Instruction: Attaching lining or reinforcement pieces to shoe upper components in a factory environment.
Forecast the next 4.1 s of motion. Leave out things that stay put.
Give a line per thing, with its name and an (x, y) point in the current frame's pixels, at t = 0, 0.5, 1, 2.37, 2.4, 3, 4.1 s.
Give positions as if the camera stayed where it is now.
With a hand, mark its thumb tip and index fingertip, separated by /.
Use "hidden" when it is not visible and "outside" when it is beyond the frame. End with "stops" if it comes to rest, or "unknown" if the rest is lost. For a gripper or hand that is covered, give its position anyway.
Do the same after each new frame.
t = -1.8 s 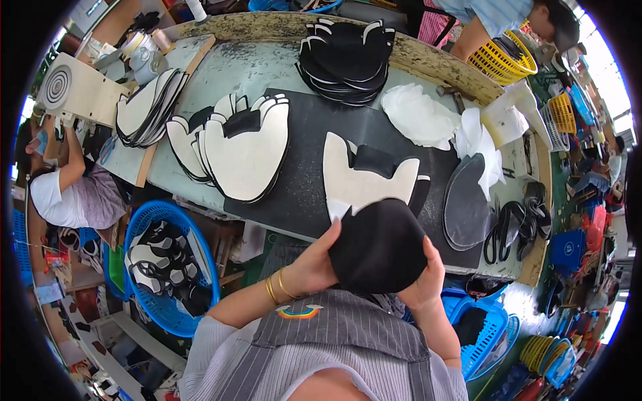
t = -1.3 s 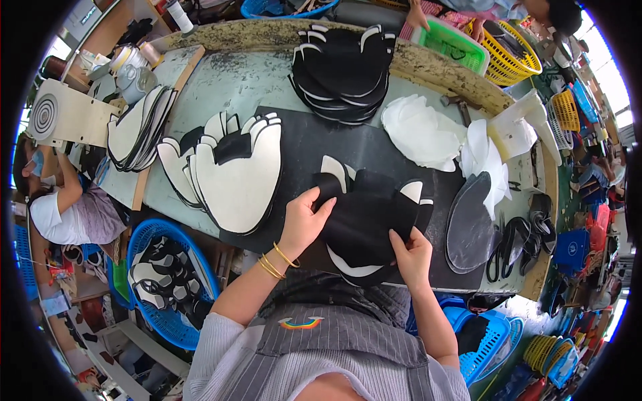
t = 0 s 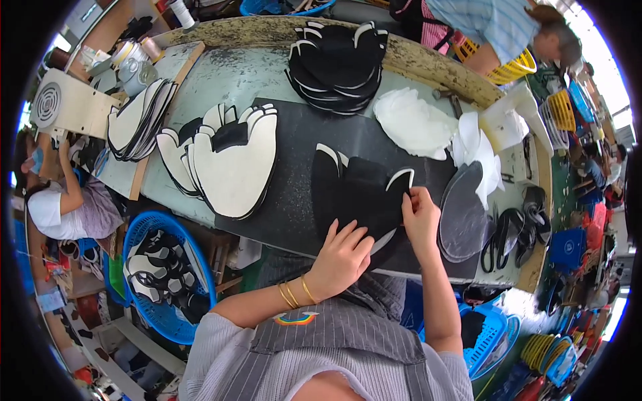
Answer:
black fabric lining piece: (361, 206) (363, 199) (361, 217) (369, 206) (370, 203) (408, 112) (332, 66)
cream U-shaped shoe upper: (361, 206) (361, 206) (361, 206) (361, 206) (361, 206) (385, 123) (311, 65)
cream U-shaped shoe upper: (236, 178) (236, 178) (236, 178) (236, 178) (236, 178) (236, 178) (207, 142)
left hand: (365, 251)/(369, 242) (353, 253)/(348, 211) (325, 244)/(340, 236) (346, 199)/(333, 172) (349, 193)/(335, 160) (266, 211)/(244, 181) (189, 178)/(194, 182)
right hand: (406, 194)/(410, 193) (380, 238)/(373, 221) (381, 254)/(371, 242) (349, 278)/(349, 219) (350, 278)/(349, 219) (440, 166)/(419, 118) (234, 202)/(240, 186)

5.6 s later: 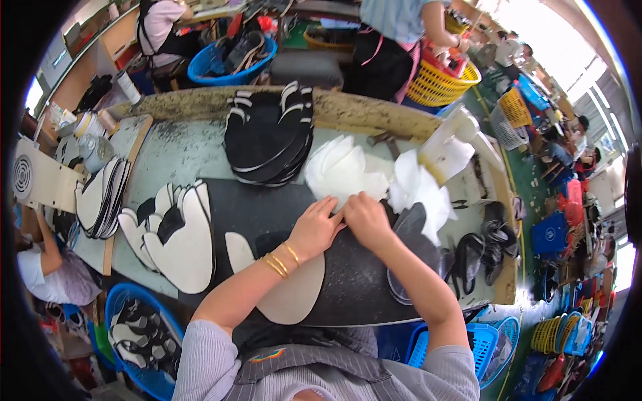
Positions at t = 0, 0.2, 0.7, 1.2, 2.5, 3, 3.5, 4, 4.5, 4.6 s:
bunch of thin white sheets: (342, 172) (342, 172) (346, 177) (342, 167) (305, 193) (362, 194) (346, 179) stops
thin translucent white adhesive sheet: hidden hidden hidden hidden hidden hidden (434, 242) (310, 278) (311, 289) (315, 284)
left hand: (342, 225)/(345, 210) (342, 224)/(343, 211) (345, 211)/(343, 202) (366, 197)/(359, 189) (273, 219)/(283, 210) (329, 215)/(328, 197) (381, 231)/(375, 191) (301, 273)/(310, 264) (301, 285)/(308, 275) (303, 285)/(308, 274)
right hand: (351, 215)/(352, 212) (365, 193)/(367, 194) (380, 194)/(386, 189) (384, 184)/(388, 169) (315, 232)/(307, 211) (409, 205)/(405, 203) (447, 240)/(441, 237) (318, 281)/(316, 275) (321, 283)/(316, 278) (337, 283)/(339, 280)

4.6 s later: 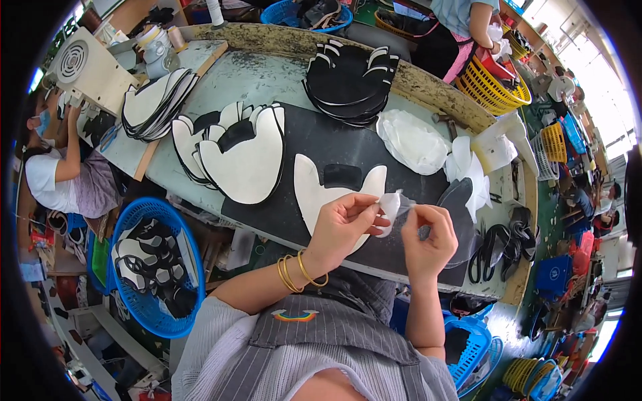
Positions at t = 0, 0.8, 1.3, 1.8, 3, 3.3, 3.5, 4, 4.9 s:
thin translucent white adhesive sheet: (387, 212) (301, 246) (353, 247) (359, 234) (340, 239) (335, 238) (340, 234) (340, 234) hidden
left hand: (378, 209)/(382, 202) (307, 237)/(296, 240) (336, 249)/(334, 242) (318, 222)/(334, 224) (318, 229)/(314, 213) (340, 280)/(345, 243) (337, 284)/(346, 245) (364, 273)/(366, 242) (386, 223)/(388, 220)
right hand: (405, 216)/(414, 210) (418, 295)/(427, 289) (371, 234)/(366, 231) (380, 223)/(376, 219) (355, 236)/(359, 234) (357, 233)/(368, 231) (379, 222)/(387, 227) (483, 216)/(484, 217) (435, 218)/(438, 216)

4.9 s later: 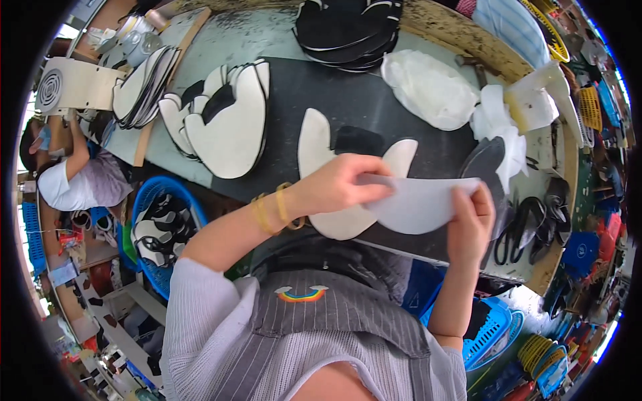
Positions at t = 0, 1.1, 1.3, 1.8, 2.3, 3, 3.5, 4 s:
white half-moon toe reinforcement: (418, 204) (337, 213) (344, 216) (327, 220) stops
black fabric lining piece: (485, 168) (485, 168) (485, 168) (452, 199) (408, 197) (381, 207) (366, 245) (373, 260)
clear plastic backing film: hidden hidden hidden hidden hidden (427, 230) (408, 249) hidden
left hand: (387, 195)/(391, 190) (329, 246)/(338, 215) (345, 254)/(352, 215) (433, 239)/(435, 225) (413, 241)/(424, 233) (389, 235)/(379, 231) (360, 205)/(368, 218) (385, 318)/(382, 311)
right hand: (453, 189)/(457, 187) (376, 214)/(388, 195) (467, 216)/(475, 206) (433, 224)/(441, 219) (426, 242)/(426, 230) (444, 229)/(444, 226) (430, 243)/(427, 240) (439, 261)/(401, 248)

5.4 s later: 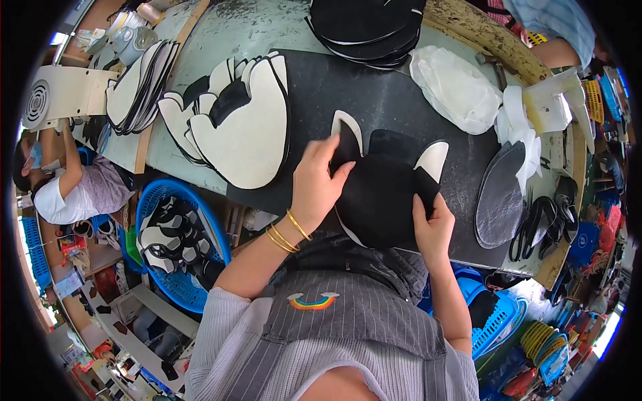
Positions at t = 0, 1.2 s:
left hand: (350, 163)/(338, 134) (351, 156)/(348, 124)
right hand: (417, 197)/(420, 188) (359, 200)/(348, 161)

